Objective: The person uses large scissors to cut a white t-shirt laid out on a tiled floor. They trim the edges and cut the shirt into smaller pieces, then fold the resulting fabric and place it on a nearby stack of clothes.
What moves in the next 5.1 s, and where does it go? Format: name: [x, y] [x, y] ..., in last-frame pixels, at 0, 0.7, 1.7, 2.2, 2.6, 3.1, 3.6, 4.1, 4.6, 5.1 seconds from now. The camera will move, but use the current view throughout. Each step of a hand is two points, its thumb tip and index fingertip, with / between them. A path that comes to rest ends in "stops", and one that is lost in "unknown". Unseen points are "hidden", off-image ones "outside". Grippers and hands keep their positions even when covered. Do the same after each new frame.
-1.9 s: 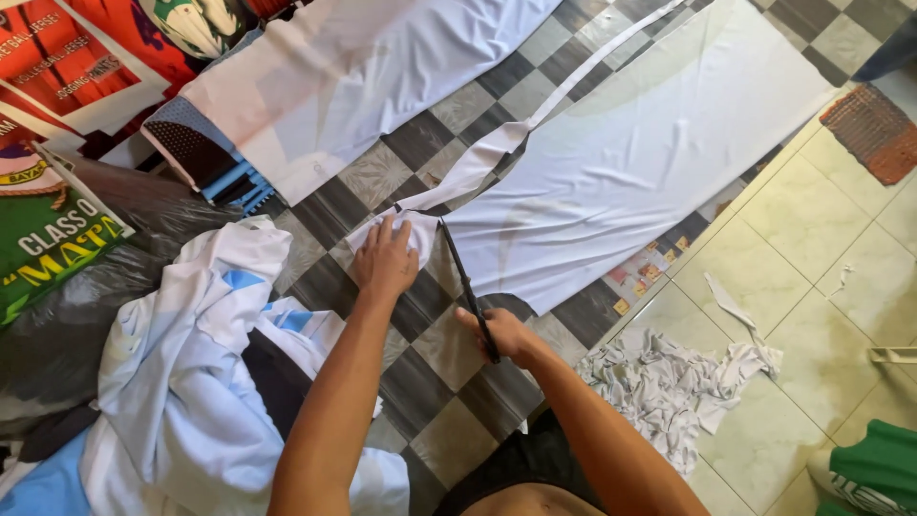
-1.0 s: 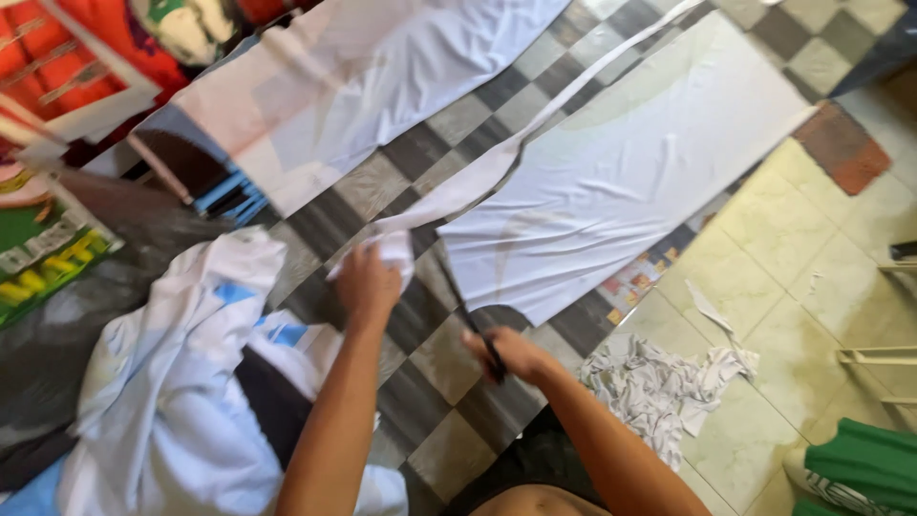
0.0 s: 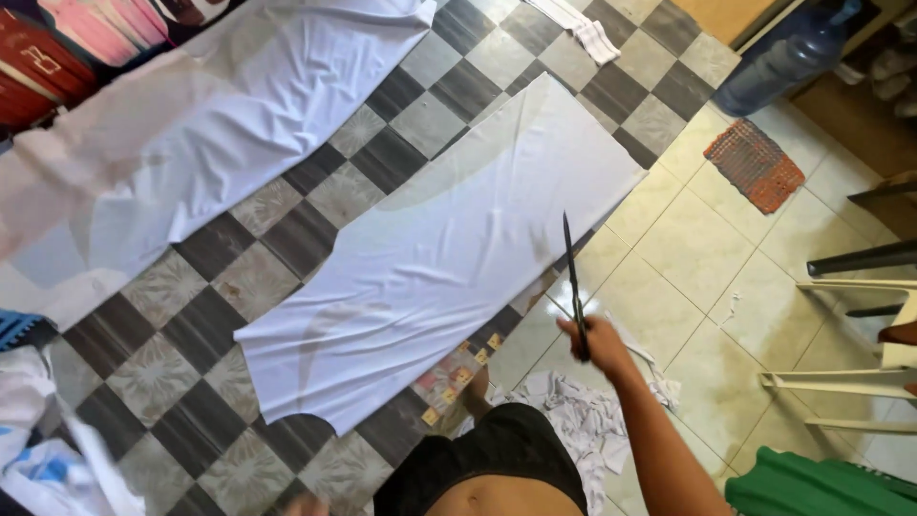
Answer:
large black-handled scissors: [575, 294] [587, 236] outside outside [492, 30] [458, 198] [523, 185] [562, 145] [537, 103] [548, 30]
white shirt panel with cut neckline: [437, 258] [453, 253] [436, 262] [436, 262] [436, 262] [436, 262] [436, 262] [436, 262] [430, 258] [414, 210]
long uncut white printed fabric: [186, 143] [186, 143] [216, 159] [290, 194] [548, 209] [463, 341] outside outside [210, 500] [210, 500]
left hand: [318, 477]/[295, 458] [347, 351]/[302, 335] [104, 314]/[89, 353] outside unknown
right hand: [558, 320]/[571, 340] [589, 264]/[580, 256] [419, 10]/[441, 8] outside [664, 54]/[672, 58] [480, 274]/[482, 257] [537, 232]/[549, 235] [566, 194]/[586, 210] [545, 159]/[559, 151] [549, 109]/[564, 106]

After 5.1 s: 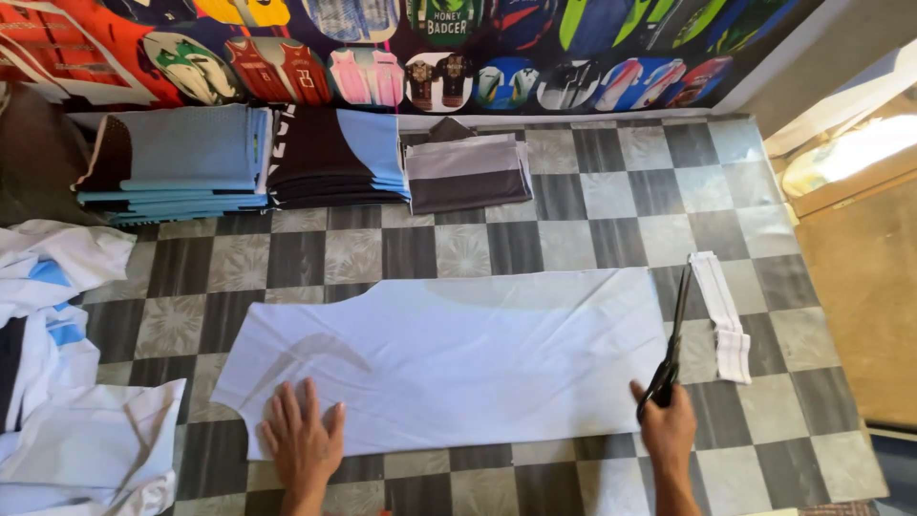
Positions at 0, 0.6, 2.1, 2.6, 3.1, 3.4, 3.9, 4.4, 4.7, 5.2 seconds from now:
large black-handled scissors: [673, 344] [437, 423] [178, 461] stops
white shirt panel with cut neckline: [451, 361] [449, 360] [468, 371] [419, 374] [421, 372] [420, 373] [417, 374] [427, 368] [463, 368] [400, 371]
left hand: [343, 405]/[311, 378] [458, 446]/[453, 420] [326, 441]/[299, 415] [453, 447]/[447, 438] [443, 431]/[425, 431] [438, 436]/[430, 447] [433, 445]/[421, 451] [578, 448]/[563, 434] [573, 479]/[573, 475] [360, 452]/[360, 460]
right hand: [633, 387]/[651, 392] [463, 502]/[456, 474] [657, 388]/[663, 382] [460, 431]/[459, 421] [550, 304]/[562, 301] [547, 304]/[555, 306] [544, 304]/[554, 307] [547, 306]/[553, 306] [584, 312]/[588, 308] [426, 300]/[437, 289]

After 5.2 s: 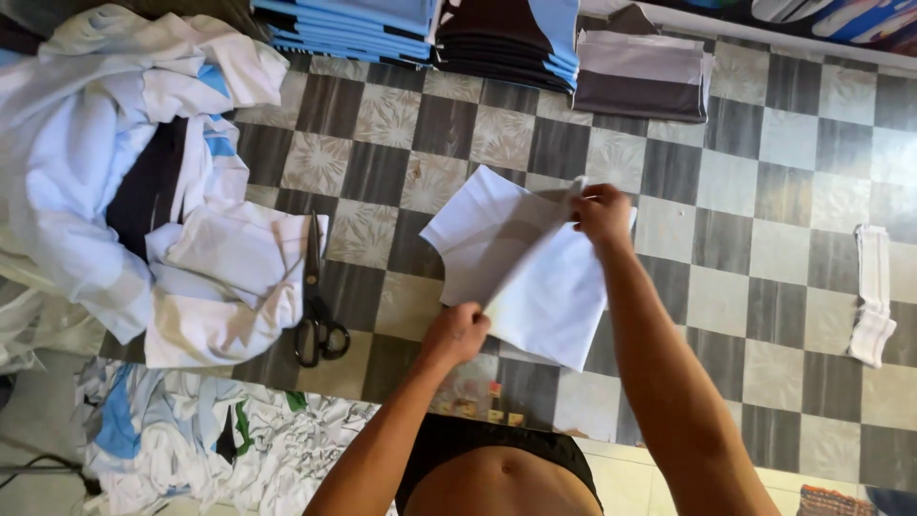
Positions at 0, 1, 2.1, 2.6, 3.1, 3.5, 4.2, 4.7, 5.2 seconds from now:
white shirt panel with cut neckline: [530, 265] [511, 266] [503, 314] [510, 281] [584, 275] [873, 53] [775, 103] [772, 104] [743, 122]
left hand: [492, 327]/[484, 336] [446, 300]/[442, 287] [440, 356]/[444, 350] [451, 273]/[427, 253] [541, 250]/[536, 250] [794, 29]/[774, 27] [733, 107]/[734, 87] [807, 134]/[773, 133] [763, 143]/[753, 143]
right hand: [576, 202]/[585, 194] [554, 339]/[567, 350] [567, 391]/[561, 378] [575, 315]/[587, 315] [660, 294]/[660, 296] outside [840, 117]/[847, 116] [789, 158]/[796, 156] [825, 140]/[820, 144]

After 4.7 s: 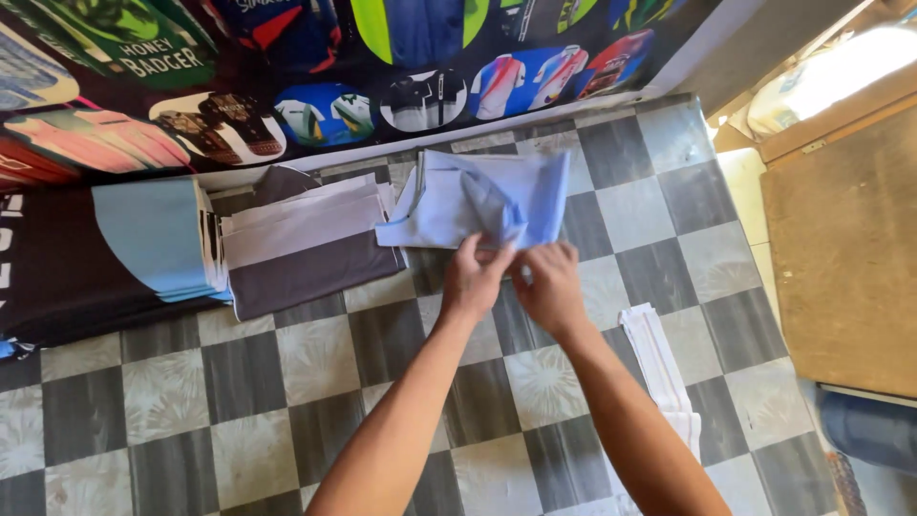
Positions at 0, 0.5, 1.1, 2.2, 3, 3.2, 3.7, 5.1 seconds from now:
white shirt panel with cut neckline: [484, 201] [483, 209] [552, 180] [513, 210] [512, 216] [498, 213] stops
left hand: [509, 247]/[492, 239] [491, 249]/[488, 245] [445, 107]/[444, 101] [442, 286]/[429, 262] [481, 206]/[452, 164] [447, 268]/[418, 217] outside outside
right hand: [518, 264]/[521, 263] [568, 205]/[570, 204] [690, 105]/[705, 110] [599, 261]/[630, 236] [533, 163]/[557, 135] [565, 234]/[591, 203] [486, 418]/[492, 405] outside

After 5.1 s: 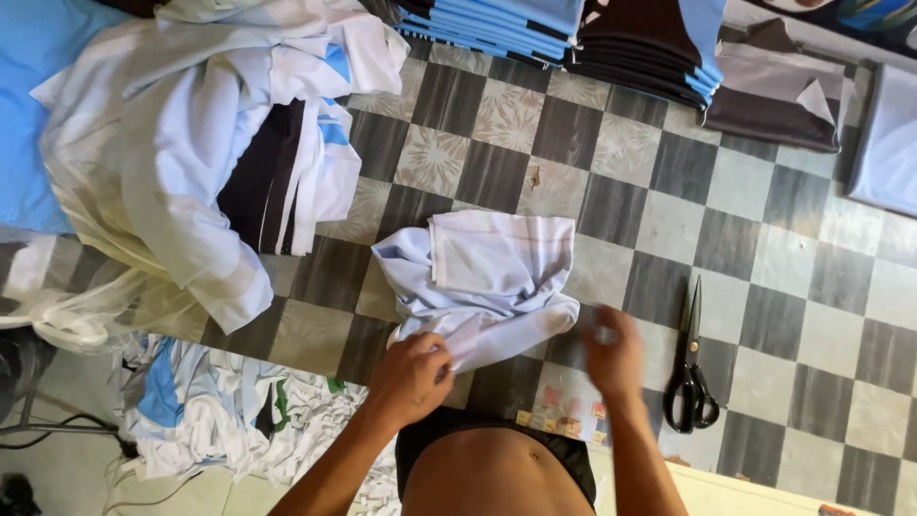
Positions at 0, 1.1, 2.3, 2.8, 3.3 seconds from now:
large black-handled scissors: [691, 358] [617, 340] [345, 169] stops
long uncut white printed fabric: [480, 287] [472, 285] [472, 302] [746, 417] [699, 451]
left hand: [447, 361]/[441, 362] [574, 291]/[565, 267] [566, 286]/[554, 277] [463, 409]/[454, 393] [424, 329]/[419, 326]
right hand: [586, 322]/[594, 307] [617, 305]/[623, 299] [580, 279]/[575, 259] outside unknown

